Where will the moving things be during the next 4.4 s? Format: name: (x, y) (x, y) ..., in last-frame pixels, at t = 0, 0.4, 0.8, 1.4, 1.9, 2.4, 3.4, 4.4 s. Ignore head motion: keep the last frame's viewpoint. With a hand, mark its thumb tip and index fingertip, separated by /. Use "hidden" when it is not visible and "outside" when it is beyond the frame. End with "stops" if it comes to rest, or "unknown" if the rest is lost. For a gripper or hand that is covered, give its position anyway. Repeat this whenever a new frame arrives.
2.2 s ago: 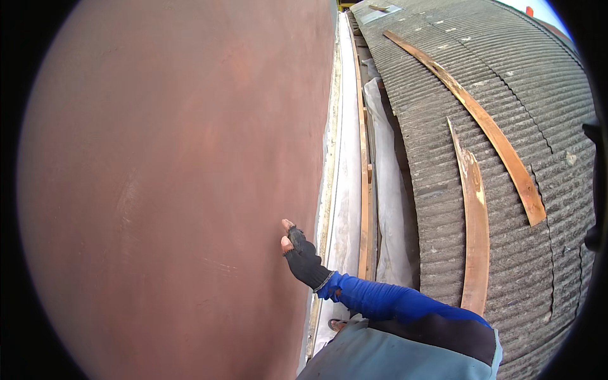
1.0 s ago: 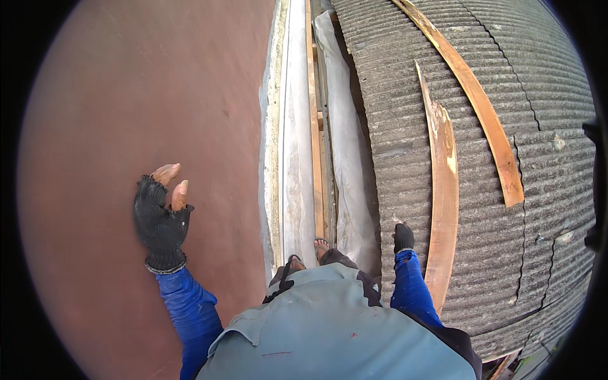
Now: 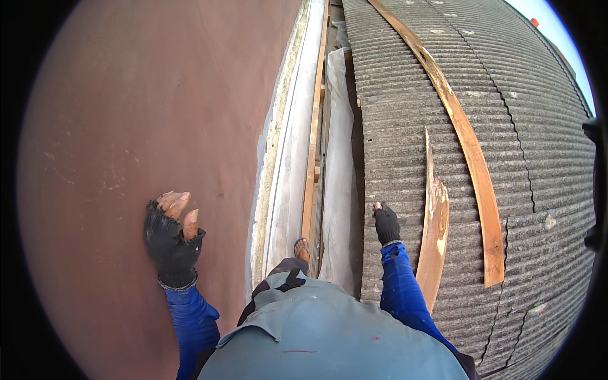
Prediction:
left hand: (199, 213)/(193, 198) (194, 219)/(192, 204) (230, 151)/(223, 134) (241, 18)/(244, 10) (234, 22)/(239, 12) outside outside outside
right hand: (378, 206)/(376, 213) (373, 254)/(375, 256) (362, 185)/(364, 193) (368, 181)/(369, 184) (368, 163)/(368, 164) (355, 76)/(355, 82) (354, 71)/(355, 76) (361, 50)/(362, 55)

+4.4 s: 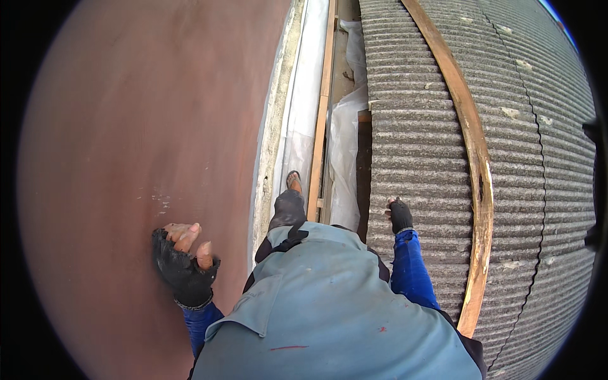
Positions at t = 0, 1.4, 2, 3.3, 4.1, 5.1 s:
long white plastic sheet strip: (302, 119) (302, 119) (296, 130) (295, 124) (293, 126) (287, 152)
long thin steel rod: (289, 109) (289, 109) (286, 132) (282, 129) (281, 133) (276, 150)
left hand: (202, 240)/(195, 226) (292, 154)/(287, 153) (283, 141)/(276, 143) (276, 143)/(274, 146) (276, 149)/(272, 151) (277, 169)/(271, 166)
right hand: (389, 200)/(388, 203) (303, 133)/(304, 138) (286, 148)/(287, 151) (277, 141)/(279, 143) (279, 145)/(281, 147) (277, 139)/(278, 142)

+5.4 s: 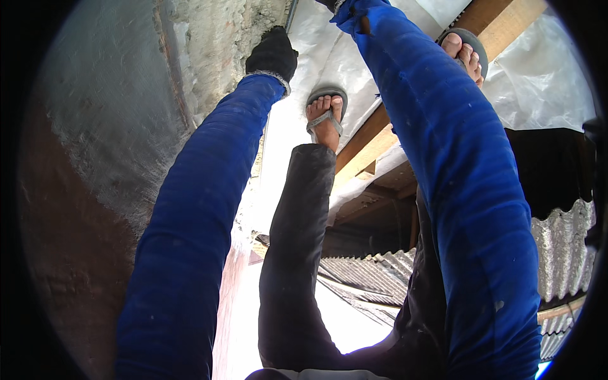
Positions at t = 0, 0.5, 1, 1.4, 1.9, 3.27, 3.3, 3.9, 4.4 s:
long white plastic sheet strip: (325, 52) outside hidden hidden hidden hidden hidden hidden hidden
long thin steel rod: (289, 24) outside hidden hidden hidden hidden hidden hidden hidden
left hand: (292, 52)/(277, 38) (289, 51)/(278, 44) (284, 124)/(268, 103) (267, 240)/(242, 194) outside unknown
right hand: outside outside (427, 75)/(438, 60) (422, 220)/(421, 219) (425, 257)/(423, 247) (392, 289)/(387, 283) (386, 289)/(382, 284) (431, 294)/(424, 285) (398, 278)/(390, 272)

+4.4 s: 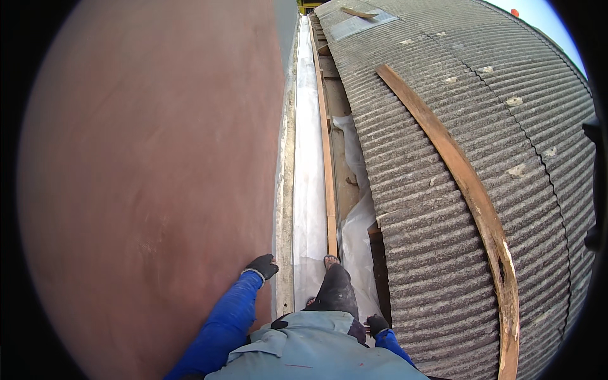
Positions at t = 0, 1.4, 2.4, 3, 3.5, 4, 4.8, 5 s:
left hand: (276, 268)/(273, 261) (293, 195)/(290, 185) (265, 139)/(264, 133) (296, 83)/(292, 82) (287, 50)/(285, 47) (279, 51)/(280, 47) (306, 34)/(305, 34) (303, 35)/(301, 35)
right hand: (366, 319)/(363, 322) (371, 304)/(372, 303) (389, 216)/(392, 219) (353, 119)/(354, 123) (341, 97)/(343, 101) (349, 68)/(350, 71) (339, 64)/(340, 67) (336, 76)/(338, 79)

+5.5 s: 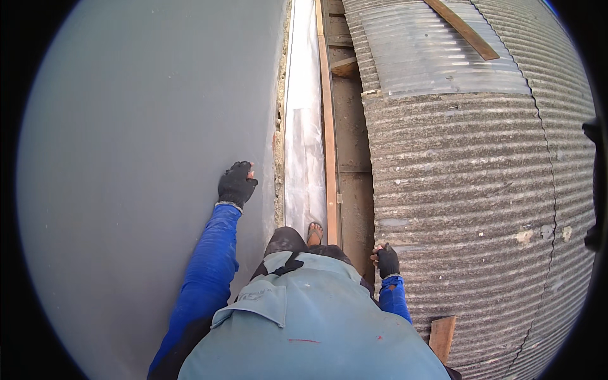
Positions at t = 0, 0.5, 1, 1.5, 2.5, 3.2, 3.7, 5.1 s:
left hand: (252, 177)/(250, 166) (277, 149)/(272, 140) (292, 34)/(287, 31) (280, 8)/(277, 6) outside outside outside outside
right hand: (378, 248)/(377, 247) (383, 223)/(381, 225) (367, 149)/(365, 154) (353, 67)/(352, 70) (350, 10)/(349, 13) outside outside outside

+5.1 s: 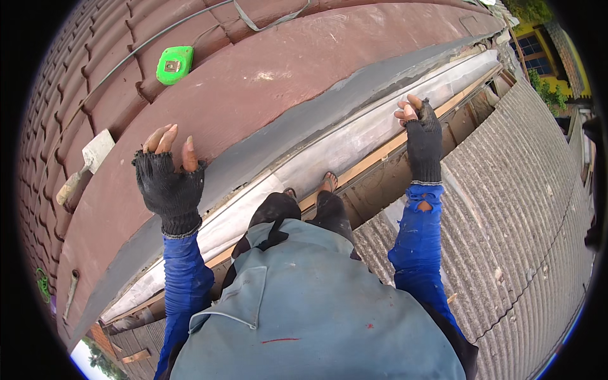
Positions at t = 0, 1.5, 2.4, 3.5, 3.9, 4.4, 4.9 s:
metal rebar-bending bar with hooked end: (71, 294) (67, 314) (89, 327) (250, 276) (315, 174) (339, 133) (346, 121)
long thin steel rod: (220, 239) (220, 239) (220, 239) (220, 239) (220, 239) (220, 239) (283, 171)
left hand: (186, 138)/(175, 126) (67, 275)/(69, 294) (76, 330)/(79, 330) (317, 216)/(313, 212) (310, 206)/(311, 208) (295, 164)/(296, 169) (288, 160)/(290, 160)
right hand: (408, 107)/(407, 98) (129, 150)/(126, 135) (123, 148)/(121, 133) (269, 246)/(268, 235) (355, 150)/(343, 139) (376, 124)/(366, 115) (374, 124)/(370, 112)

